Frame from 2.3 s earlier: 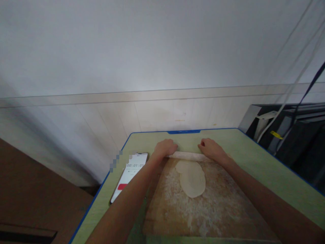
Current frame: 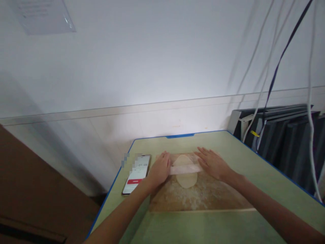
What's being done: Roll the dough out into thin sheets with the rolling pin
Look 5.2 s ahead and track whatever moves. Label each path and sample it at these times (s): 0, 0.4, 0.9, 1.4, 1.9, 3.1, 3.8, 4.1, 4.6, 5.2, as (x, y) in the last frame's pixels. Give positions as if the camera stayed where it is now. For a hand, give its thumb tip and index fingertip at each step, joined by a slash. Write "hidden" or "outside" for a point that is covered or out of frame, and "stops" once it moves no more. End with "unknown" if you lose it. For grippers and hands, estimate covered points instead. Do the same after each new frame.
wooden rolling pin: (185, 169) (185, 164) (186, 164) (186, 168) (186, 172) (188, 185) (189, 194) (188, 181) (187, 176) (188, 182)
left hand: (170, 160)/(171, 155) (172, 150)/(170, 146) (171, 151)/(169, 147) (175, 155)/(170, 150) (174, 161)/(173, 157) (177, 192)/(170, 174) (167, 200)/(173, 189) (169, 186)/(176, 179) (177, 187)/(177, 178) (163, 167)/(167, 166)
right hand: (199, 160)/(194, 154) (195, 155)/(191, 154) (196, 156)/(191, 154) (193, 161)/(192, 153) (194, 169)/(192, 158) (199, 190)/(198, 171) (210, 199)/(202, 189) (206, 186)/(203, 176) (202, 175)/(196, 166) (205, 170)/(201, 163)

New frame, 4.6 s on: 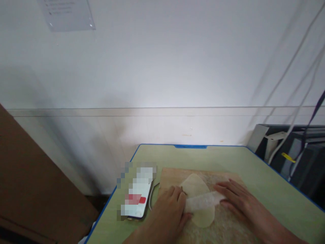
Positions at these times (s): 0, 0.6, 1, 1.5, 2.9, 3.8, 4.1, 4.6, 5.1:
wooden rolling pin: (201, 202) (202, 211) (205, 217) (207, 200) (190, 195) (185, 194) (184, 194) (183, 195) (181, 194)
left hand: (188, 216)/(188, 203) (172, 186)/(176, 184) (181, 190)/(184, 184) outside/(217, 241) (206, 243)/(222, 238) (209, 243)/(217, 232) (212, 240)/(210, 222) (207, 240)/(209, 226) (206, 241)/(208, 224)
right hand: (221, 204)/(212, 189) (226, 200)/(220, 187) (227, 202)/(220, 188) (212, 184)/(207, 182) (176, 168)/(173, 161) (168, 165)/(168, 158) (167, 163)/(167, 158) (165, 163)/(166, 157) (163, 164)/(164, 156)

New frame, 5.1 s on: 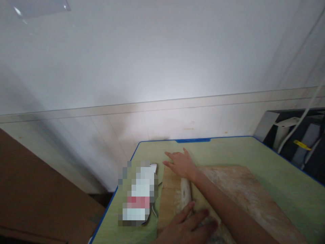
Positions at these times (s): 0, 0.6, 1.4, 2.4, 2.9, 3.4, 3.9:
wooden rolling pin: (186, 194) (183, 195) (182, 196) (180, 192) (201, 187) (201, 181) (199, 185)
left hand: outside/(217, 227) outside/(217, 231) (216, 241)/(200, 237) (211, 240)/(203, 241) (178, 222)/(196, 191) (185, 167)/(182, 160) (185, 166)/(186, 155)
right hand: (164, 162)/(165, 153) (163, 159)/(166, 152) (160, 158)/(164, 155) (163, 157)/(164, 151) (218, 158)/(213, 161) (219, 173)/(211, 166) (222, 193)/(212, 174)

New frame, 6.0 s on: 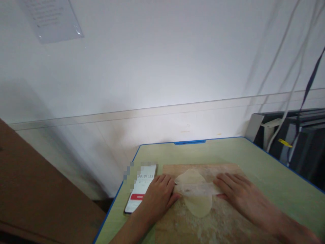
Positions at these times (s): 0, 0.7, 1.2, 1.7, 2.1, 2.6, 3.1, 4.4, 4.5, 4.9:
wooden rolling pin: (197, 190) (199, 185) (203, 191) (199, 183) (199, 190) (199, 193) (198, 186) (198, 190) (199, 186) (199, 191)
left hand: (180, 196)/(175, 189) (189, 194)/(181, 193) (201, 223)/(185, 201) (186, 190)/(181, 174) (192, 212)/(184, 177) (195, 216)/(180, 177) (185, 193)/(178, 175) (188, 196)/(179, 174) (183, 185)/(179, 170) (186, 196)/(180, 178)
right hand: (220, 191)/(214, 183) (211, 173)/(205, 166) (218, 182)/(208, 173) (210, 171)/(204, 160) (217, 184)/(206, 169) (219, 192)/(206, 176) (213, 186)/(203, 170) (216, 194)/(203, 174) (211, 181)/(202, 165) (215, 188)/(204, 170)

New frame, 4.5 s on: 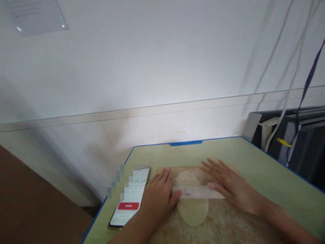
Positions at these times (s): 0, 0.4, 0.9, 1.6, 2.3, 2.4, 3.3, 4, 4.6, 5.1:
wooden rolling pin: (195, 192) (194, 198) (195, 200) (195, 193) (197, 193) (198, 193) (196, 196) (197, 197) (195, 194) (196, 201)
left hand: (177, 192)/(173, 175) (181, 204)/(174, 184) (186, 208)/(175, 181) (182, 192)/(176, 174) (183, 214)/(183, 180) (184, 203)/(183, 177) (186, 209)/(176, 176) (189, 213)/(182, 178) (183, 201)/(180, 177) (193, 224)/(180, 182)
right hand: (208, 187)/(198, 169) (213, 195)/(200, 175) (213, 198)/(201, 176) (206, 183)/(199, 167) (206, 184)/(198, 169) (205, 184)/(197, 169) (207, 187)/(198, 169) (206, 185)/(198, 166) (203, 177)/(198, 162) (207, 193)/(199, 172)

